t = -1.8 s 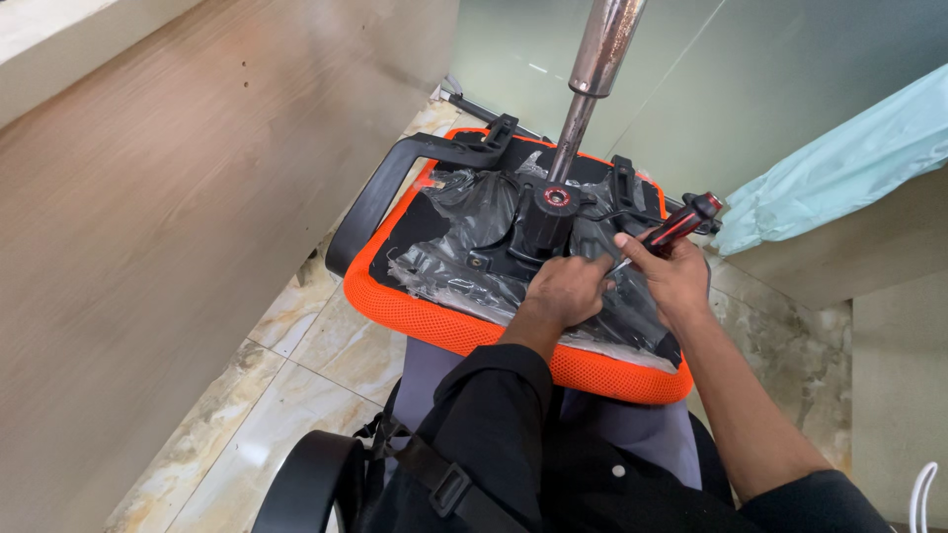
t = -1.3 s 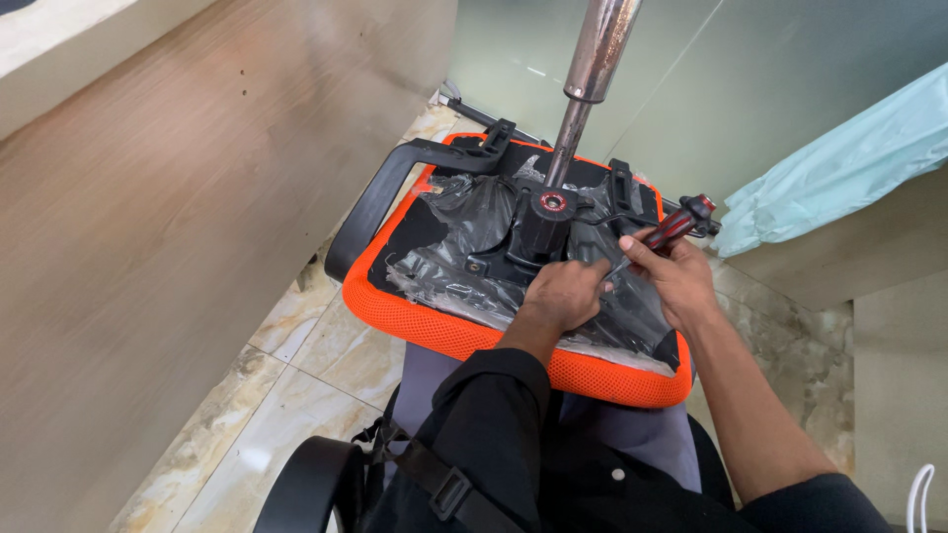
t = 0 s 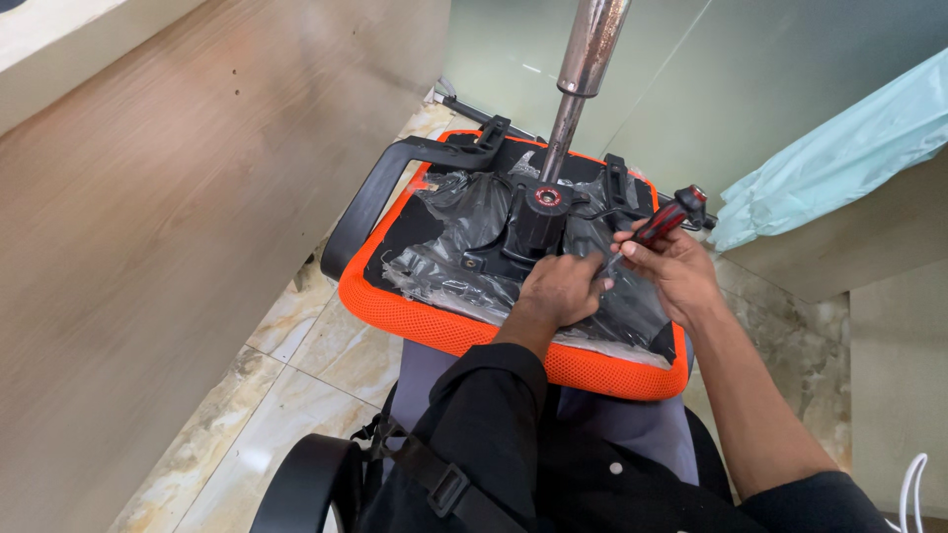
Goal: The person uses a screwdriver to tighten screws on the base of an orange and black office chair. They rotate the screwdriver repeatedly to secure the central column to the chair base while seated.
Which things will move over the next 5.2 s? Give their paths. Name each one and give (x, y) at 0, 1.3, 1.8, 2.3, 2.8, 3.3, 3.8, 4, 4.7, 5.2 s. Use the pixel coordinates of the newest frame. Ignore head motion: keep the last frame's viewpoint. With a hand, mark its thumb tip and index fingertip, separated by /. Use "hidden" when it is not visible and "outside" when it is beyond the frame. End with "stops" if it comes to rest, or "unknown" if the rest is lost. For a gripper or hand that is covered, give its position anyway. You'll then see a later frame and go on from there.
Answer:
right hand: (631, 247)/(637, 231) (619, 236)/(627, 241) (618, 242)/(624, 238) (616, 245)/(624, 248) (620, 244)/(629, 241) (621, 242)/(633, 233) (635, 246)/(638, 226) (628, 238)/(633, 237) (642, 246)/(648, 221) (643, 249)/(645, 232)

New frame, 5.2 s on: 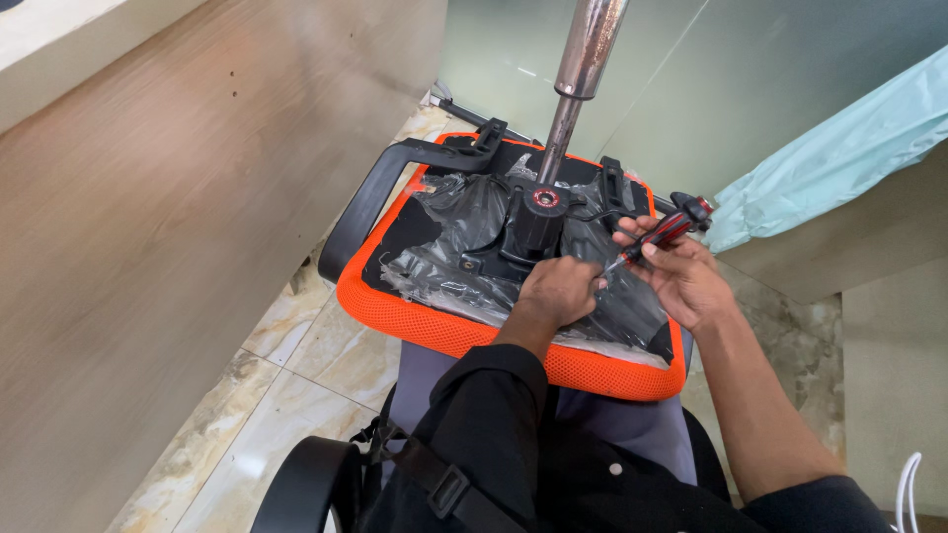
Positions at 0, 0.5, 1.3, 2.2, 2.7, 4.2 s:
right hand: (644, 249)/(647, 232) (634, 251)/(640, 237) (625, 245)/(632, 240) (632, 241)/(645, 226) stops

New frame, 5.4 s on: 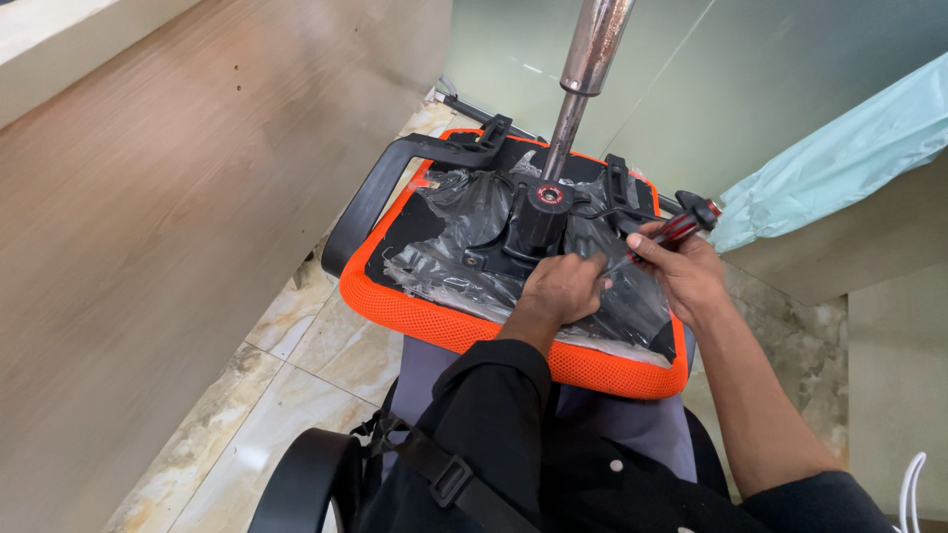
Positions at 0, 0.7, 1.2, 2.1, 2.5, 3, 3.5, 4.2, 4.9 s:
right hand: (636, 240)/(644, 229) (629, 229)/(639, 235) (622, 233)/(636, 237) (650, 240)/(652, 202) (649, 241)/(649, 218) (642, 250)/(641, 225) (638, 246)/(633, 221) (627, 239)/(632, 229) (646, 243)/(652, 217)

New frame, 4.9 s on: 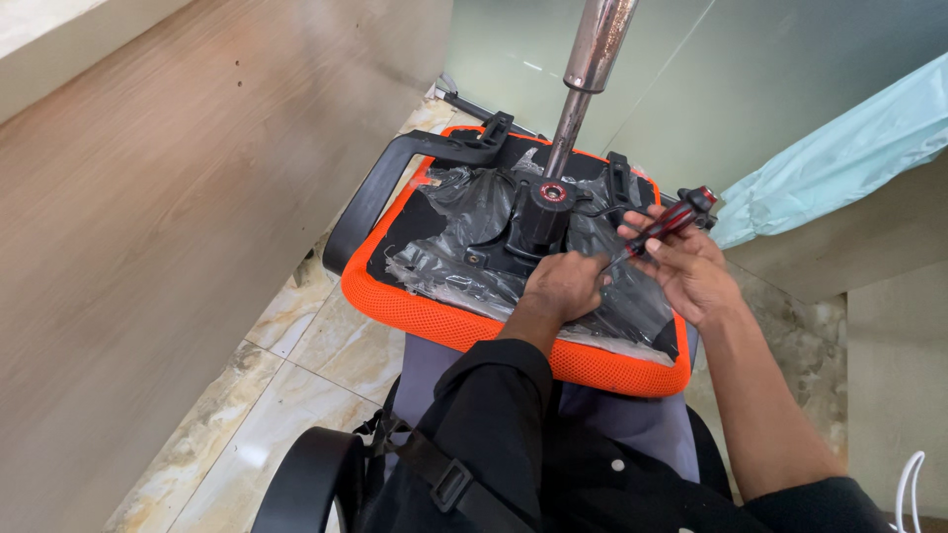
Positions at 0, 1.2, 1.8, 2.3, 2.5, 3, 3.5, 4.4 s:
red and black screwdriver: (667, 224) (671, 228) (679, 244) (674, 235) stops
right hand: (650, 245)/(656, 219) (634, 235)/(648, 224) (639, 227)/(663, 247) (629, 232)/(649, 242) (654, 242)/(658, 222) (653, 244)/(652, 223) (653, 234)/(647, 222) (646, 230)/(648, 216)

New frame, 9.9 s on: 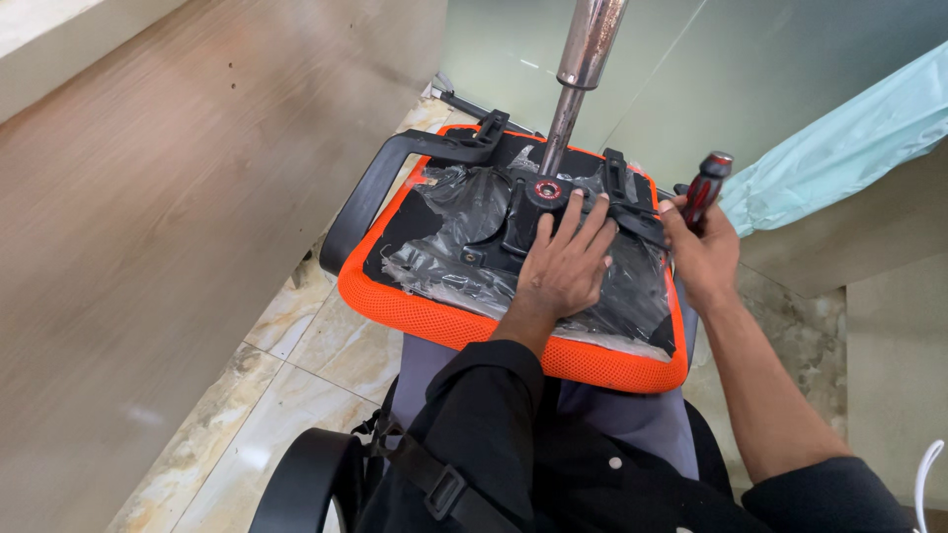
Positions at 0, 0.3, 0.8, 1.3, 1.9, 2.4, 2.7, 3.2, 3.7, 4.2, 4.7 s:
red and black screwdriver: (701, 197) (686, 210) (690, 223) (690, 216) (672, 227) (677, 227) (660, 221) (666, 229) (655, 221) stops
left hand: (605, 260)/(608, 222) (608, 266)/(608, 214) (605, 270)/(603, 223) (598, 275)/(613, 242) (592, 279)/(590, 269) (591, 279)/(592, 268) (590, 288)/(589, 272) (595, 280)/(597, 268) stops
right hand: (665, 208)/(669, 206) (664, 219)/(669, 214) (672, 233)/(683, 226) (671, 227)/(674, 226) (629, 223)/(648, 228) (633, 222)/(653, 225) (640, 231)/(640, 213) (647, 238)/(651, 213) (640, 230)/(651, 207) (646, 228)/(658, 206) (639, 236)/(649, 215)

